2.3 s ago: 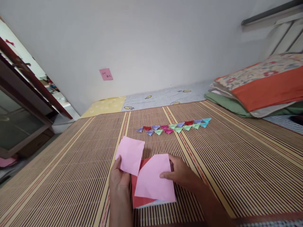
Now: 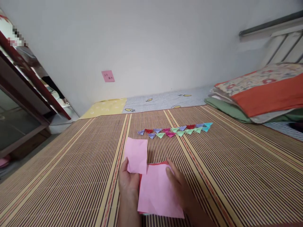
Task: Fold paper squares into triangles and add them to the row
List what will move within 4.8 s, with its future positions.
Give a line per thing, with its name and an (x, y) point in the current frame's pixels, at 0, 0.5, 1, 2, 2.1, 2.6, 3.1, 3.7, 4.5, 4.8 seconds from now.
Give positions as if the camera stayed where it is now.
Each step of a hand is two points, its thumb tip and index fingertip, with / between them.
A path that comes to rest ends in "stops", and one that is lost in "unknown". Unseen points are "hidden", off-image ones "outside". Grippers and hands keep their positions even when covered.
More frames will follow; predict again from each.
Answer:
pink paper square: (136, 155) (134, 155) (148, 154) (162, 152) (161, 154) (159, 153) (154, 144) (152, 155) (150, 151) (150, 147)
pink paper square: (159, 190) (159, 189) (162, 188) (167, 182) stops
left hand: (129, 158)/(129, 150) (125, 157)/(126, 148) (136, 154)/(142, 144) (153, 154)/(150, 153) (152, 153)/(150, 150) (141, 155)/(140, 154) (151, 152)/(147, 152) (144, 152)/(142, 154) (151, 153)/(149, 159) (152, 152)/(152, 155)
right hand: (168, 167)/(166, 159) (173, 168)/(174, 172) (168, 169)/(169, 159) (170, 147)/(167, 146) (169, 149)/(165, 147) (172, 148)/(169, 148) (163, 144)/(163, 147) (161, 151)/(163, 151) (165, 157)/(158, 151) (163, 150)/(165, 156)

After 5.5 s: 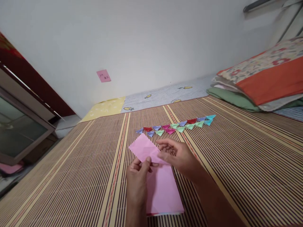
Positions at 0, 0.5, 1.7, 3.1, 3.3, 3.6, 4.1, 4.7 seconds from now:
pink paper square: (147, 150) (150, 156) (147, 151) (159, 152) (160, 151) (159, 151) (160, 160) (153, 159)
left hand: (151, 155)/(152, 159) (148, 154)/(156, 166) (147, 155)/(149, 156) (153, 157)/(155, 160) (153, 157)/(154, 158) (148, 156)/(151, 160) (153, 158)/(153, 168) (150, 157)/(147, 157)
right hand: (158, 150)/(158, 145) (160, 155)/(162, 158) (156, 152)/(160, 157) (154, 154)/(157, 155) (155, 151)/(156, 151) (154, 152)/(156, 153) (169, 137)/(169, 141) (155, 155)/(155, 157)

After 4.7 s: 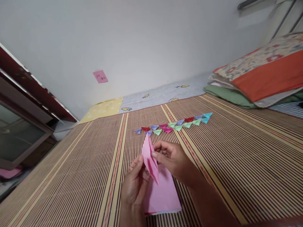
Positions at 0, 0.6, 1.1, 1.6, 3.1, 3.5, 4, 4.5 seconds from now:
pink paper square: (150, 159) (147, 163) (145, 163) (149, 162) (149, 165) (156, 166) stops
left hand: (147, 157)/(144, 157) (139, 153)/(148, 156) (145, 157)/(143, 157) (147, 157)/(149, 157) (149, 160)/(147, 172) (148, 158)/(148, 164) (149, 160)/(146, 162) (147, 160)/(145, 166)
right hand: (152, 155)/(151, 157) (153, 154)/(142, 154) (153, 152)/(140, 151) (151, 150)/(151, 152) (150, 158)/(155, 161) (152, 153)/(153, 156) (154, 148)/(154, 152) (152, 152)/(154, 156)

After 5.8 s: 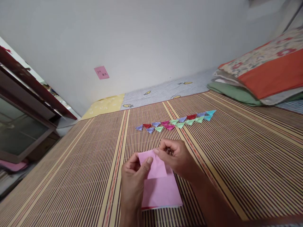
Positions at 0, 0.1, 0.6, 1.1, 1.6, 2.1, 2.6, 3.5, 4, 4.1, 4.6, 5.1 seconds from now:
pink paper square: (154, 164) (152, 163) (152, 164) (152, 165) (154, 169) (148, 162) (149, 159) (148, 156) (146, 158) (148, 159) (151, 162) (150, 160)
left hand: (152, 159)/(149, 157) (152, 159)/(148, 156) (152, 159)/(148, 155) (151, 158)/(151, 155) (154, 162)/(151, 162) (148, 155)/(147, 156) (143, 153)/(146, 149) (143, 153)/(148, 151) (144, 153)/(147, 154) (145, 153)/(149, 158) (149, 156)/(150, 168) (152, 156)/(151, 156)
right hand: (155, 150)/(165, 158) (155, 150)/(164, 157) (155, 151)/(160, 158) (158, 150)/(157, 154) (158, 152)/(164, 159) (153, 156)/(165, 163) (153, 152)/(156, 154) (152, 149)/(153, 153) (149, 152)/(154, 156) (150, 152)/(154, 156) (151, 152)/(152, 154) (152, 148)/(155, 154)

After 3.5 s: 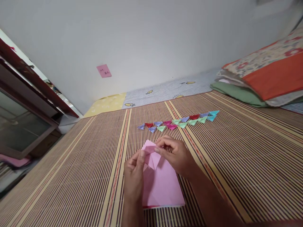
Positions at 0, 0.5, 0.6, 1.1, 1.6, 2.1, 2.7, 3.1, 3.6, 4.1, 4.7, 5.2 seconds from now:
pink paper square: (151, 154) (149, 157) (151, 158) (154, 161) (153, 158) (152, 158) (151, 159) (153, 162) (156, 161) (160, 169) (155, 159) (155, 158)
left hand: (146, 152)/(151, 150) (147, 152)/(150, 153) (149, 152)/(152, 156) (152, 155)/(153, 167) (155, 155)/(154, 155) (153, 155)/(147, 157) (152, 153)/(146, 156) (154, 156)/(151, 163) (153, 155)/(152, 166) (155, 160)/(153, 164) (150, 154)/(146, 160) (150, 153)/(145, 158)
right hand: (155, 148)/(156, 152) (153, 151)/(157, 155) (153, 151)/(157, 155) (155, 151)/(155, 153) (155, 147)/(158, 153) (154, 148)/(159, 155) (153, 148)/(158, 155) (155, 152)/(159, 158) (153, 148)/(154, 154) (154, 155)/(155, 160) (151, 149)/(155, 150) (157, 144)/(159, 147)

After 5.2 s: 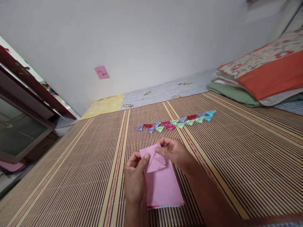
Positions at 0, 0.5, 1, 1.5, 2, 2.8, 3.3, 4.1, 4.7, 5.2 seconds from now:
pink paper square: (153, 158) (159, 160) (141, 146) (153, 147) (150, 150) (146, 155) stops
left hand: (149, 154)/(144, 158) (153, 160)/(150, 166) (140, 152)/(138, 155) (148, 152)/(148, 157) (140, 153)/(140, 150) (149, 157)/(151, 155) (143, 159)/(144, 154) (145, 155)/(145, 148) (145, 153)/(147, 151) (146, 152)/(149, 155)
right hand: (156, 145)/(157, 148) (156, 146)/(159, 150) (147, 154)/(148, 158) (148, 150)/(149, 147) unknown

